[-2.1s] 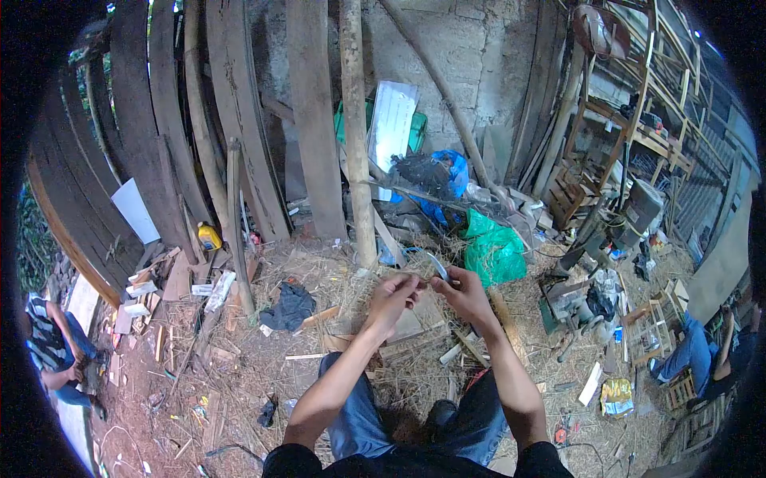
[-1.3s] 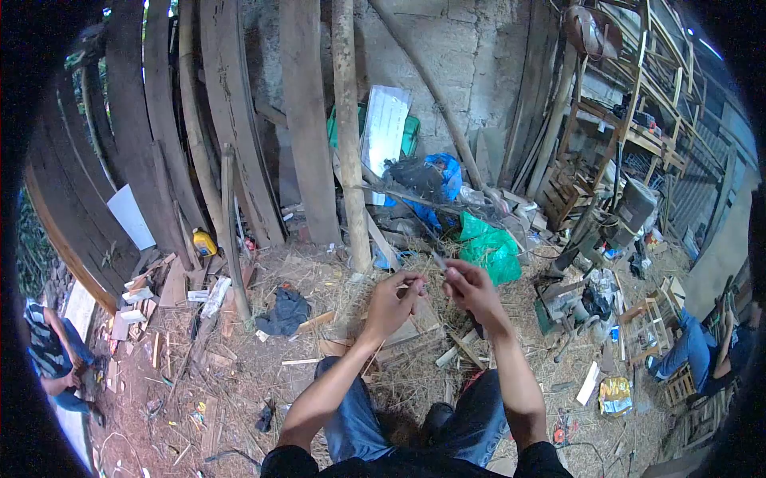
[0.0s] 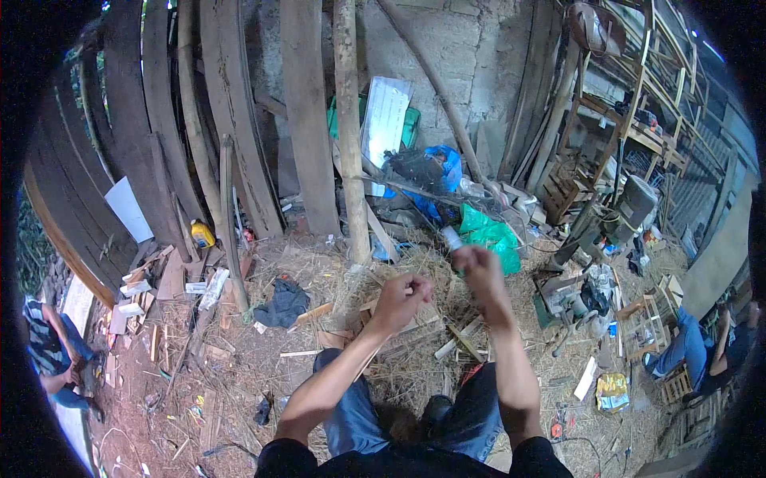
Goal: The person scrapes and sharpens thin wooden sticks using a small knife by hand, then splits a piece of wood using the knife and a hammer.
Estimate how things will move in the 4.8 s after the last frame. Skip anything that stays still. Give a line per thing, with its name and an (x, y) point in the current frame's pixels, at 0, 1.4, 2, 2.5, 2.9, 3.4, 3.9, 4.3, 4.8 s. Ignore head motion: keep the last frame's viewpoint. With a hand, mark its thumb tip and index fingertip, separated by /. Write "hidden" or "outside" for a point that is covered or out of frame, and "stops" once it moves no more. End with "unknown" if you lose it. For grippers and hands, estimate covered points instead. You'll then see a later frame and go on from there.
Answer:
small knife with dark handle: (464, 261) (459, 279) (455, 280) (459, 294) (483, 282) (465, 295) (470, 281) (451, 299) (494, 277)
thin wooden stick: (408, 299) (412, 297) (435, 285) (431, 291) (431, 296) (439, 286) (433, 296) (435, 292) (453, 286)
left hand: (430, 284)/(431, 285) (425, 285)/(425, 283) (435, 286)/(433, 287) (434, 285)/(435, 289) (440, 290)/(442, 296) (441, 284)/(442, 286) (439, 289)/(442, 289) (431, 289)/(431, 291) (432, 298)/(431, 297)
right hand: (460, 251)/(456, 257) (451, 270)/(445, 268) (451, 268)/(446, 276) (455, 281)/(446, 274) (483, 254)/(473, 259) (459, 270)/(450, 271) (469, 265)/(459, 265) (449, 280)/(441, 282) (490, 254)/(481, 259)

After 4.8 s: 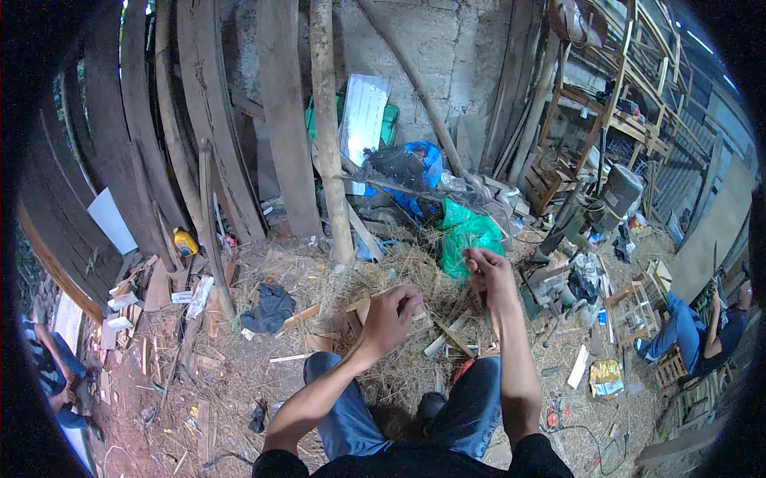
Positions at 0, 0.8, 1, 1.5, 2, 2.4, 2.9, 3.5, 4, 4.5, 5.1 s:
small knife with dark handle: (480, 272) (489, 274) (503, 267) (444, 288) (480, 277) (468, 281) (491, 282) (478, 280) (482, 277) (502, 275) (466, 290)
thin wooden stick: (438, 284) (442, 276) (408, 279) (424, 285) (439, 287) (436, 282) (408, 279) (437, 287) (435, 287) (405, 299) (439, 281)
left hand: (417, 298)/(416, 296) (419, 298)/(419, 295) (396, 294)/(395, 290) (420, 290)/(416, 288) (414, 300)/(411, 298) (418, 296)/(416, 294) (402, 289)/(401, 286) (423, 296)/(420, 296) (418, 301)/(416, 300) (399, 302)/(395, 300) (422, 300)/(424, 293)
right hand: (475, 249)/(465, 255) (480, 246)/(474, 253) (500, 245)/(496, 248) (437, 275)/(435, 286) (472, 253)/(465, 259) (460, 260)/(453, 265) (485, 254)/(476, 251) (469, 258)/(462, 266) (474, 253)/(468, 261) (501, 249)/(493, 252) (460, 267)/(452, 273)

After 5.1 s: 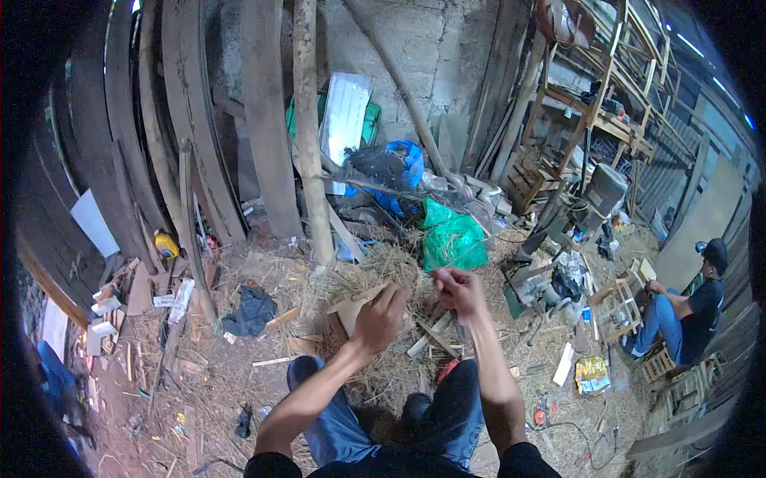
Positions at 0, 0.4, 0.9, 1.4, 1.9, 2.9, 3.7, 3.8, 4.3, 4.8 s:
small knife with dark handle: (448, 293) (438, 314) (466, 285) (428, 319) (443, 303) (425, 310) (436, 286) (417, 297) (444, 295) (417, 296)
thin wooden stick: (420, 284) (416, 295) (349, 275) (378, 266) (360, 286) (409, 301) (383, 294) (391, 299) (397, 295) (389, 293)
left hand: (403, 304)/(404, 297) (402, 307)/(400, 304) (356, 276)/(355, 276) (391, 280)/(390, 280) (356, 292)/(360, 283) (405, 305)/(407, 304) (375, 295)/(376, 294) (383, 296)/(384, 292) (380, 309)/(382, 311) (382, 296)/(384, 294)
right hand: (441, 270)/(433, 276) (431, 289)/(425, 290) (454, 273)/(458, 271) (411, 310)/(408, 308) (424, 298)/(425, 305) (416, 292)/(414, 304) (432, 275)/(426, 270) (413, 287)/(408, 280) (442, 270)/(435, 276) (413, 289)/(408, 281)

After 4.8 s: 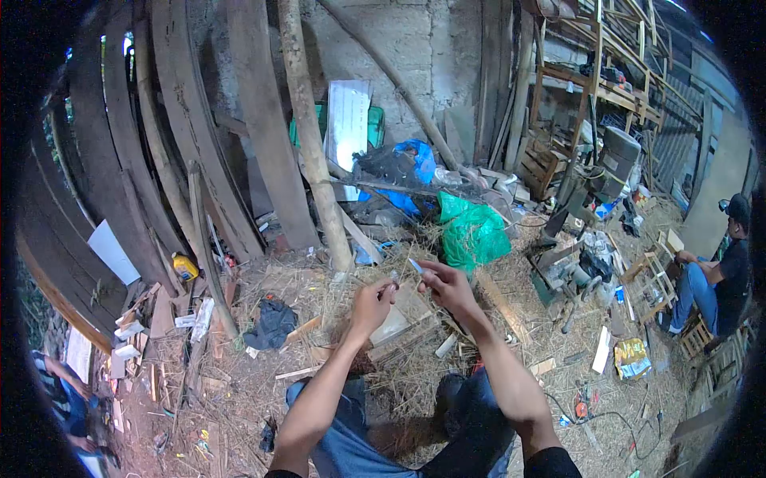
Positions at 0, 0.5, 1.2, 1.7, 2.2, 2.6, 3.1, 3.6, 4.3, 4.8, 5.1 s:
small knife with dark handle: (431, 282) (452, 270) (465, 271) (452, 275) (413, 291) (442, 271) (445, 279) (416, 287) (429, 282) (410, 305) (412, 301)
thin wooden stick: (401, 282) (402, 286) (418, 277) (406, 277) (388, 283) (399, 277) (370, 287) (394, 287) (397, 303) stops
left hand: (393, 286)/(396, 284) (393, 298)/(396, 296) (387, 295)/(388, 293) (389, 291)/(391, 290) (376, 291)/(377, 287) (377, 292)/(379, 287) (367, 284)/(367, 281) (393, 296)/(391, 293) (397, 305)/(396, 308) (392, 310)/(391, 307) (392, 308)/(386, 306)
right hand: (425, 274)/(419, 267) (445, 255)/(439, 263) (459, 246)/(454, 254) (443, 252)/(440, 262) (402, 273)/(400, 281) (435, 255)/(432, 265) (440, 273)/(436, 267) (409, 275)/(403, 279) (424, 271)/(424, 282) (399, 294)/(399, 299) (402, 291)/(402, 297)

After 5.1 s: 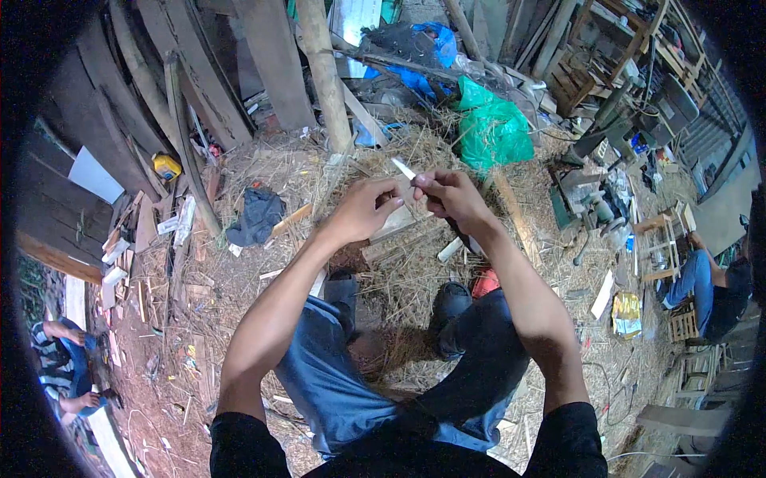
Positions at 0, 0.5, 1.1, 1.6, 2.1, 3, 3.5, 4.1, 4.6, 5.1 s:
small knife with dark handle: (431, 195) (428, 194) (487, 181) (452, 179) (526, 179) (430, 183) (437, 189) (514, 188) (447, 181) (437, 189)
thin wooden stick: (405, 195) (409, 187) (412, 178) (430, 173) (372, 180) (411, 175) (414, 169) (385, 167) (416, 170) (417, 174)
left hand: (403, 202)/(395, 198) (402, 194)/(400, 189) (388, 191)/(383, 187) (407, 189)/(403, 185) (362, 183)/(358, 179) (409, 178)/(405, 176) (409, 178)/(404, 176) (375, 174)/(371, 172) (407, 175)/(399, 177) (412, 177)/(406, 176)
right hand: (419, 180)/(417, 187) (418, 181)/(414, 185) (473, 147)/(467, 159) (442, 163)/(444, 178) (530, 143)/(522, 147) (425, 162)/(420, 170) (428, 163)/(424, 173) (516, 150)/(508, 150) (440, 155)/(428, 158) (428, 165)/(419, 168)

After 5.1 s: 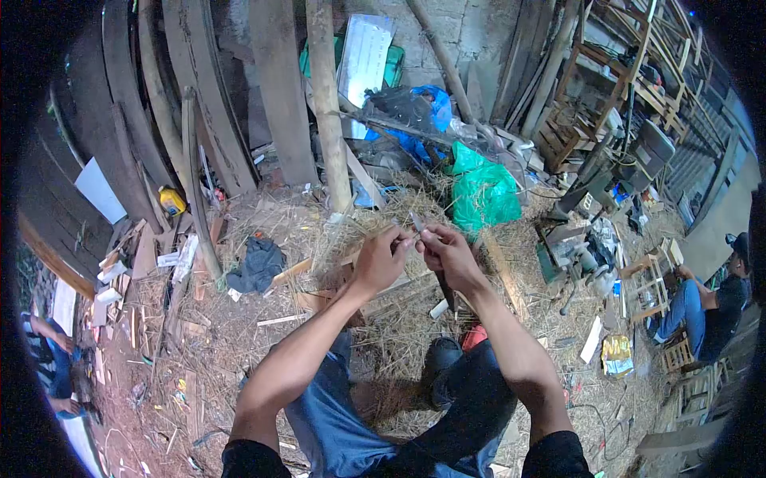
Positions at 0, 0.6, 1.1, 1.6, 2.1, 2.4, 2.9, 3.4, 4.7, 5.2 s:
small knife with dark handle: (432, 252) (485, 252) (470, 242) (446, 251) (431, 247) (434, 248) (498, 251) (450, 240) (447, 252) (436, 236)
thin wooden stick: (415, 239) (406, 243) (428, 237) (417, 233) (419, 245) (430, 237) (402, 250) (393, 230) (364, 221) (408, 232)
left hand: (412, 241)/(406, 241) (403, 243)/(400, 245) (413, 249)/(410, 255) (415, 243)/(414, 249) (416, 244)/(418, 255) (417, 248)/(419, 255) (395, 252)/(395, 258) (391, 230)/(392, 233) (366, 214)/(369, 214) (405, 234)/(409, 237)
right hand: (425, 231)/(417, 234) (485, 219)/(477, 214) (469, 208)/(458, 214) (438, 224)/(428, 230) (428, 233)/(419, 239) (430, 232)/(426, 241) (495, 217)/(488, 221) (440, 227)/(439, 234) (440, 260)/(435, 257) (432, 225)/(422, 222)

